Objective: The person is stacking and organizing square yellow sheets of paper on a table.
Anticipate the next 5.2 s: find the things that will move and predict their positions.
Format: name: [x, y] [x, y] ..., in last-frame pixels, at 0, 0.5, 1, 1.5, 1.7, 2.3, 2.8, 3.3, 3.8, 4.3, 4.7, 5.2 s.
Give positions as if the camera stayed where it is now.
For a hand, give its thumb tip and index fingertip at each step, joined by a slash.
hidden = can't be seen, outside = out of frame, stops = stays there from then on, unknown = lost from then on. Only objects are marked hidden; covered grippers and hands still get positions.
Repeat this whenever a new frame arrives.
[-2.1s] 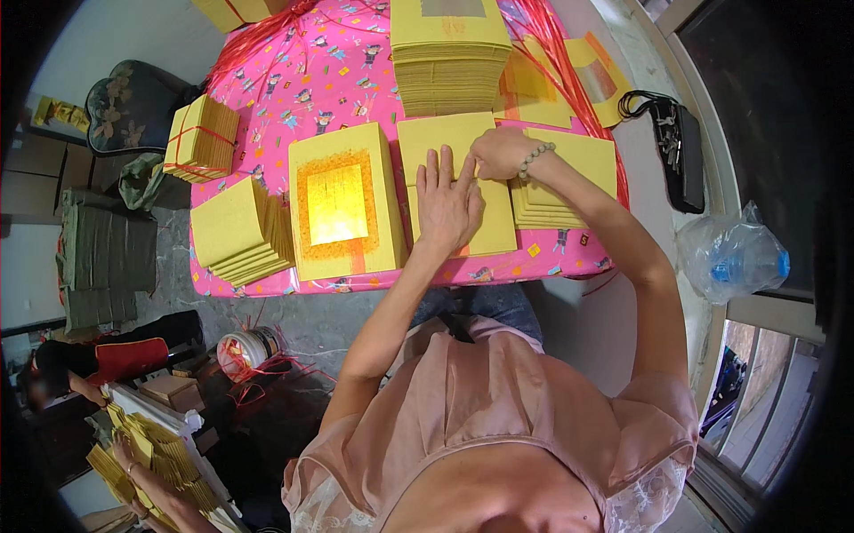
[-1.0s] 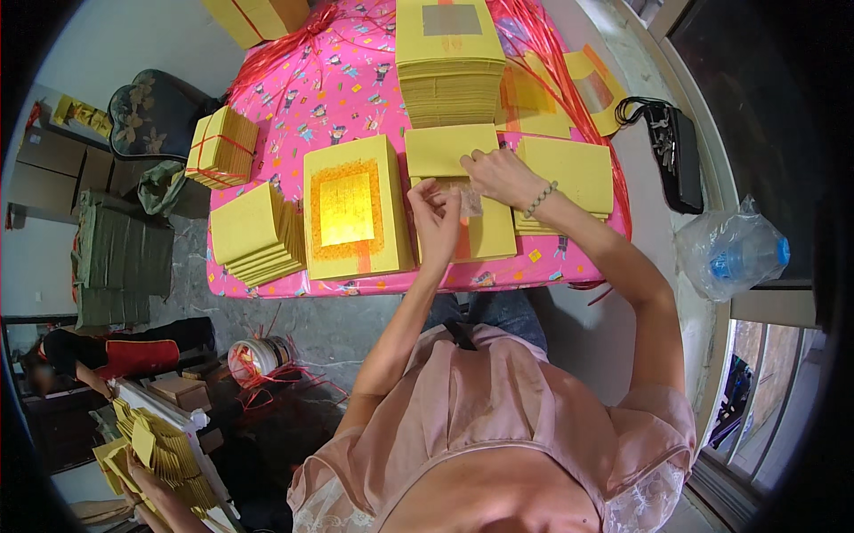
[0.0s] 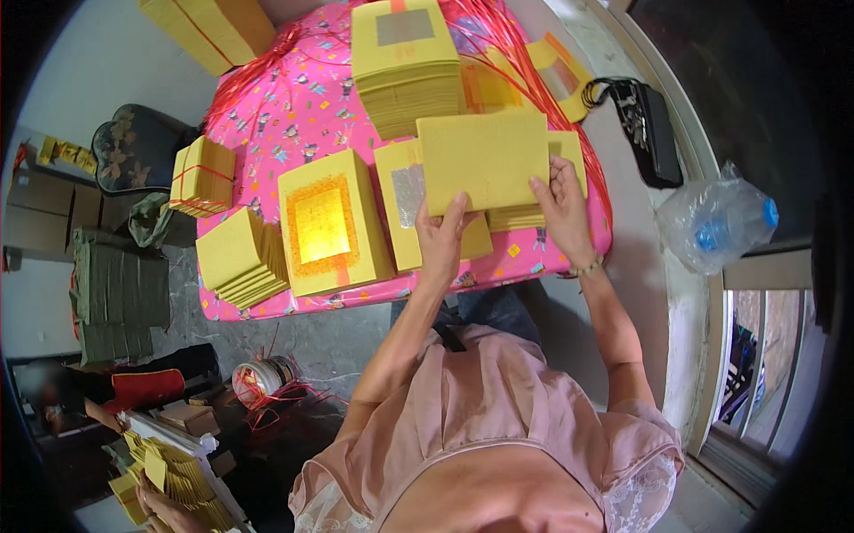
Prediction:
yellow paper sheet with silver foil: [484, 161] [529, 174] [527, 182] [520, 180] [517, 180] [534, 160] stops
yellow paper sheet with silver foil: [415, 197] [415, 197] [415, 197] [415, 197] [415, 197] [415, 199] [411, 200] [411, 201] [413, 199] [407, 198] [391, 179] [408, 160]
left hand: [456, 194]/[451, 176] [506, 192]/[490, 180] [507, 197]/[489, 183] [505, 202]/[481, 173] [490, 202]/[474, 175] [444, 268]/[439, 236] [432, 265]/[430, 249] [430, 263]/[429, 250] [431, 262]/[428, 248] [433, 250]/[428, 245] [445, 235]/[439, 200] [466, 208]/[441, 167]
right hand: [531, 178]/[540, 155] [565, 186]/[572, 176] [562, 191]/[574, 172] [525, 199]/[536, 165] [526, 199]/[537, 164] [478, 251]/[472, 231] [478, 257]/[475, 246] [477, 248]/[478, 242] [476, 245]/[479, 240] [467, 251]/[464, 238] [451, 169]/[455, 160] [433, 135]/[433, 130]

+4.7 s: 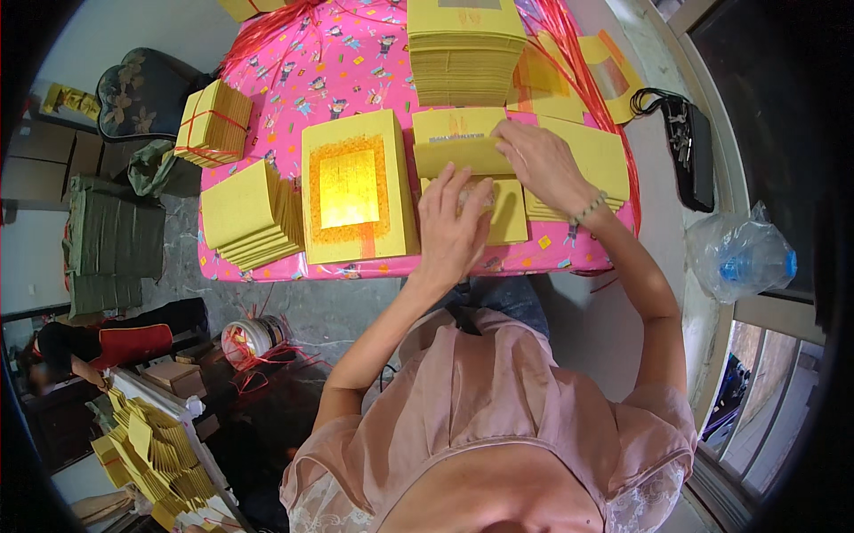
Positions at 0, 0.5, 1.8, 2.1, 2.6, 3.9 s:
left hand: [482, 215]/[484, 178] [501, 190]/[484, 143] [499, 186]/[484, 144] [500, 186]/[489, 147] [498, 183]/[492, 154] [463, 185]/[453, 149]
right hand: [500, 148]/[504, 139] [476, 108]/[475, 103] [460, 115]/[454, 112] [460, 116]/[452, 112] [467, 119]/[458, 110] [483, 174]/[486, 157]

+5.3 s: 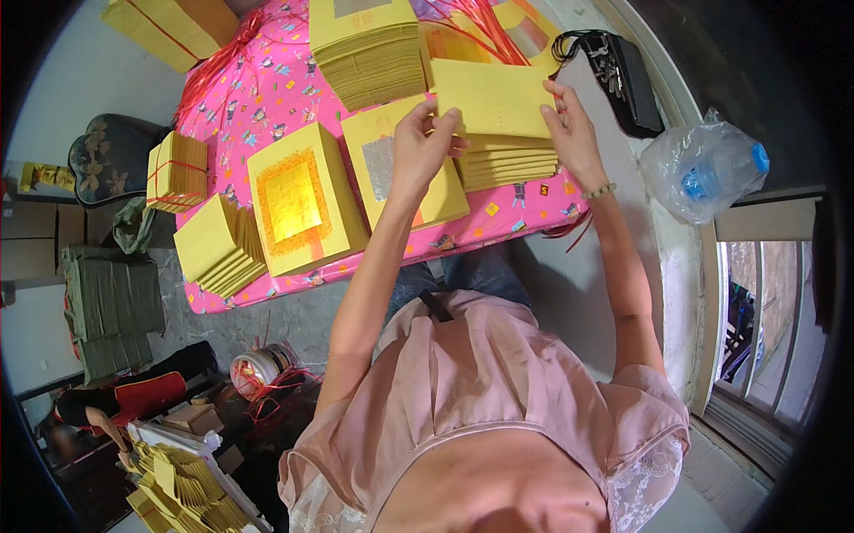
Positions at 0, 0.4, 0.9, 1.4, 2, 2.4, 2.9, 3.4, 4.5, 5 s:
yellow paper sheet with silver foil: [492, 100] [500, 131] [497, 134] [487, 135] [491, 116] [504, 109] stops
yellow paper sheet with silver foil: [384, 167] [384, 167] [384, 167] [384, 167] [384, 167] [377, 170] [372, 173] [374, 175] [358, 165] [358, 127]
left hand: [451, 109]/[452, 103] [474, 151]/[454, 140] [474, 159]/[454, 145] [470, 160]/[450, 141] [420, 216]/[416, 198] [419, 229]/[413, 209] [409, 227]/[409, 213] [407, 221]/[408, 213] [407, 210]/[406, 193] [437, 176]/[413, 135]
right hand: [542, 109]/[546, 87] [542, 131]/[541, 111] [539, 128]/[542, 104] [490, 151]/[493, 113] [497, 133]/[500, 109] [457, 220]/[449, 198] [456, 213]/[456, 204] [454, 206]/[455, 199] [441, 197]/[435, 189] [400, 98]/[402, 95]

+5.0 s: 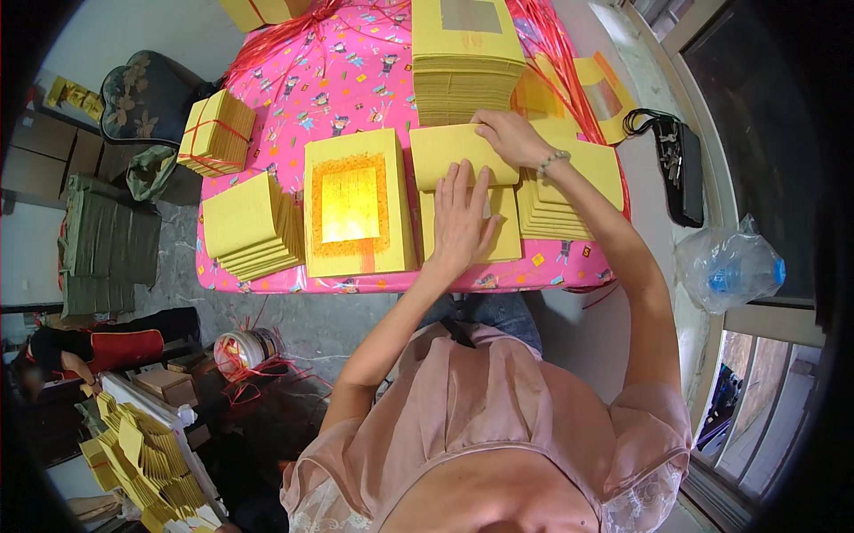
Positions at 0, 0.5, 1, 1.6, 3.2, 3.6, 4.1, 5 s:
left hand: [496, 214]/[486, 170] [499, 204]/[483, 160] [498, 202]/[482, 160] [495, 203]/[483, 162] [488, 217]/[474, 181] [478, 214]/[470, 176] [461, 204]/[442, 168] [450, 181]/[409, 174]
right hand: [478, 127]/[478, 124] [461, 133]/[456, 129] [456, 133]/[451, 129] [460, 135]/[452, 132] [471, 173]/[469, 157] [484, 208]/[486, 178] [478, 195]/[481, 177] [471, 183]/[473, 176]

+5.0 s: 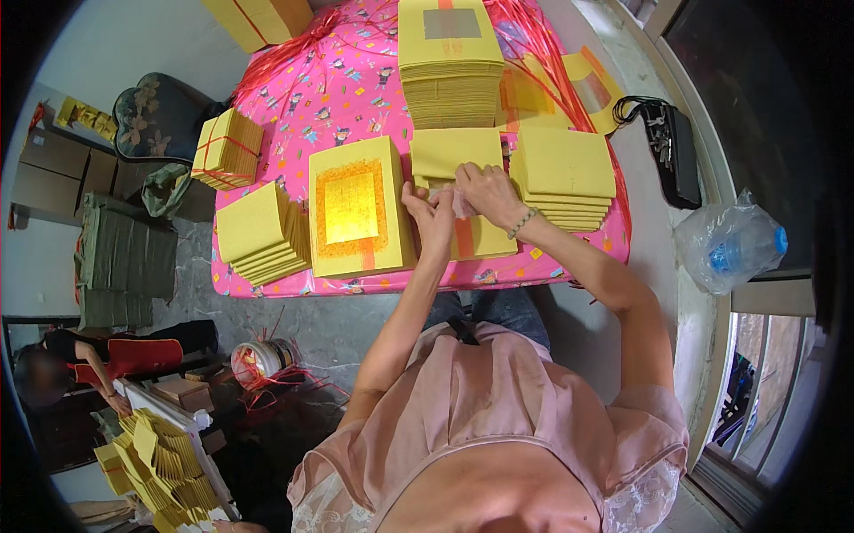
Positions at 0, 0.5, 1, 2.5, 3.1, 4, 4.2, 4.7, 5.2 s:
yellow paper sheet with silver foil: [455, 153] [455, 166] [533, 154] [552, 182] [554, 174] [568, 165] stops
stack of folded yellow papers: [262, 233] [262, 233] [262, 233] [262, 233] [262, 233] [265, 234] [276, 247] [277, 243] [253, 217]
left hand: [446, 183]/[408, 180] [430, 188]/[420, 177] [491, 165]/[486, 152] [533, 189]/[515, 164] [495, 205]/[481, 169] [269, 264]/[287, 269] [267, 256]/[286, 255] [277, 242]/[280, 244] [270, 229]/[242, 235]
right hand: [468, 185]/[469, 177] [490, 193]/[500, 162] [577, 176]/[584, 156] [541, 188]/[556, 157] [560, 176]/[564, 156] [278, 213]/[264, 199] [281, 239]/[272, 231] [290, 242]/[278, 235] [283, 213]/[277, 173]

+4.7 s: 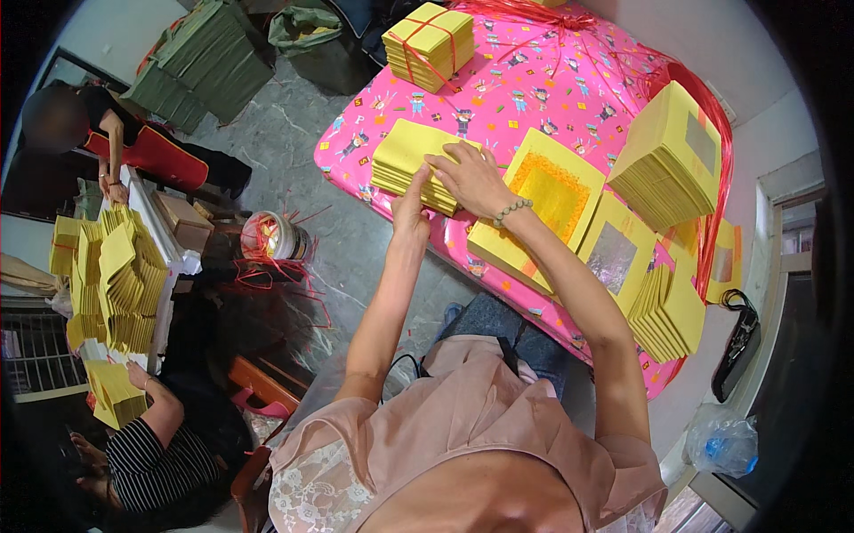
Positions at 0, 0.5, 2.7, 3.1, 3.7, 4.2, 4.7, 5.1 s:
stack of folded yellow papers: [422, 165] [448, 132] [582, 194] [579, 194] [578, 193] [579, 195] [574, 192] [590, 197]
left hand: [424, 165]/[417, 166] [458, 158]/[413, 135] [559, 242]/[527, 140] [566, 249]/[529, 141] [565, 241]/[534, 140] [565, 241]/[536, 141] [558, 237]/[531, 144] [580, 221]/[569, 141]
right hand: [439, 176]/[429, 159] [486, 158]/[506, 118] [556, 259]/[580, 182] [567, 255]/[575, 213] [562, 242]/[574, 196] [561, 240]/[577, 199] [561, 234]/[575, 199] [628, 251]/[696, 211]

